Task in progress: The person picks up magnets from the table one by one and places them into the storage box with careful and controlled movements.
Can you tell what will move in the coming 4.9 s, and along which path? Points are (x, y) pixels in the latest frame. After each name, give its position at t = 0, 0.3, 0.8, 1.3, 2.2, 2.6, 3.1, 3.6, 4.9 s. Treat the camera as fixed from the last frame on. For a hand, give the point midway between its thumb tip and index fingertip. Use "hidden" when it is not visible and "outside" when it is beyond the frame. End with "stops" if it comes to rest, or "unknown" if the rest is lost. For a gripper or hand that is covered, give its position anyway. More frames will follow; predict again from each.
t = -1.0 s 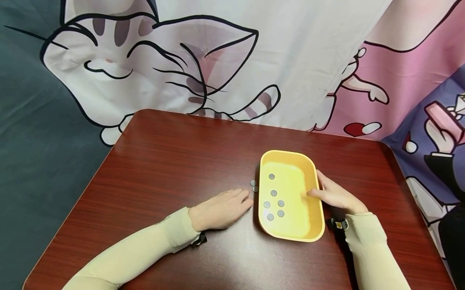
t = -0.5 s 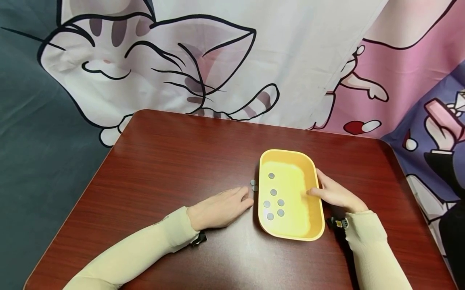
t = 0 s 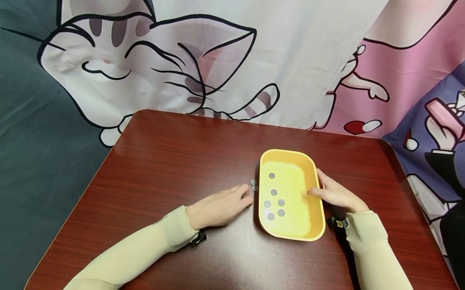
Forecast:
left hand: (246, 204) (245, 202) (249, 194) (263, 185) (289, 186) (289, 189) (288, 193) stops

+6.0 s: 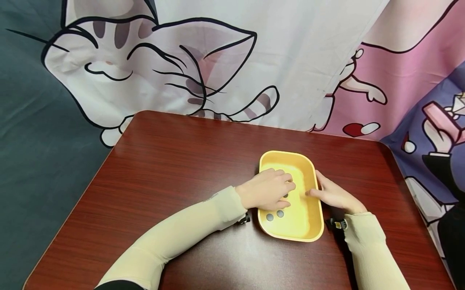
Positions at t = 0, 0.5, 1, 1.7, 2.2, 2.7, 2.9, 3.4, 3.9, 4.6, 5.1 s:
small round gray magnet: hidden hidden hidden hidden (254, 190) (254, 190) (254, 190) (254, 190) (251, 190) (245, 191) (245, 191)
left hand: (290, 197) (295, 198) (288, 196) (270, 193) (259, 180) (252, 177) (252, 181) (252, 188) (246, 189) (239, 187) (235, 180)

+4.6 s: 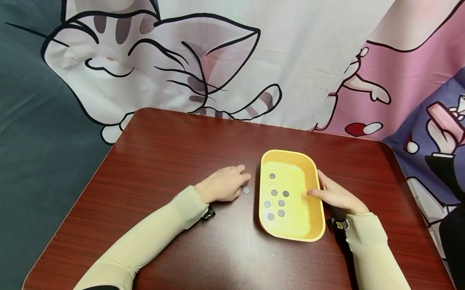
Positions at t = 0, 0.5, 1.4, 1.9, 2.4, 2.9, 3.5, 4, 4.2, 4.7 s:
left hand: (240, 186) (236, 179) (239, 181) (243, 182) (250, 178) (263, 176) (276, 179) (278, 187) (276, 188) (274, 187)

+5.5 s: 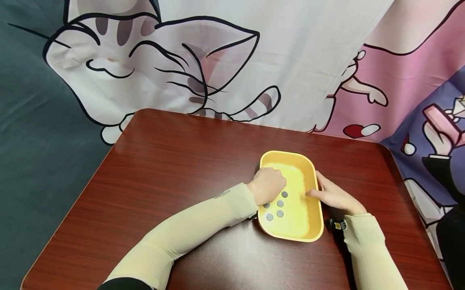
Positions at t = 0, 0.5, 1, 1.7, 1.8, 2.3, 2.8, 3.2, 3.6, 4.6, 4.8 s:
left hand: (274, 188) (275, 188) (275, 189) (281, 194) (281, 194) (277, 195) (266, 191) (260, 188) (255, 185) (249, 191) (249, 190)

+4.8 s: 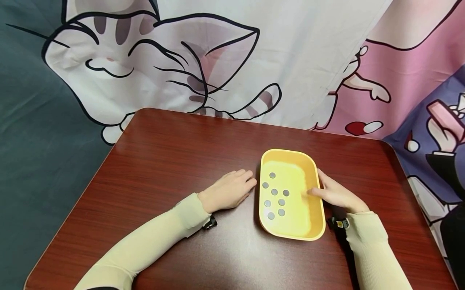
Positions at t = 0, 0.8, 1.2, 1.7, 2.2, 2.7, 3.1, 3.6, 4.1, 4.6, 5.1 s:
left hand: (250, 189) (247, 188) (248, 189) (249, 189) (250, 185) (250, 179) (264, 176) (276, 174) (285, 177) (287, 180) (285, 183)

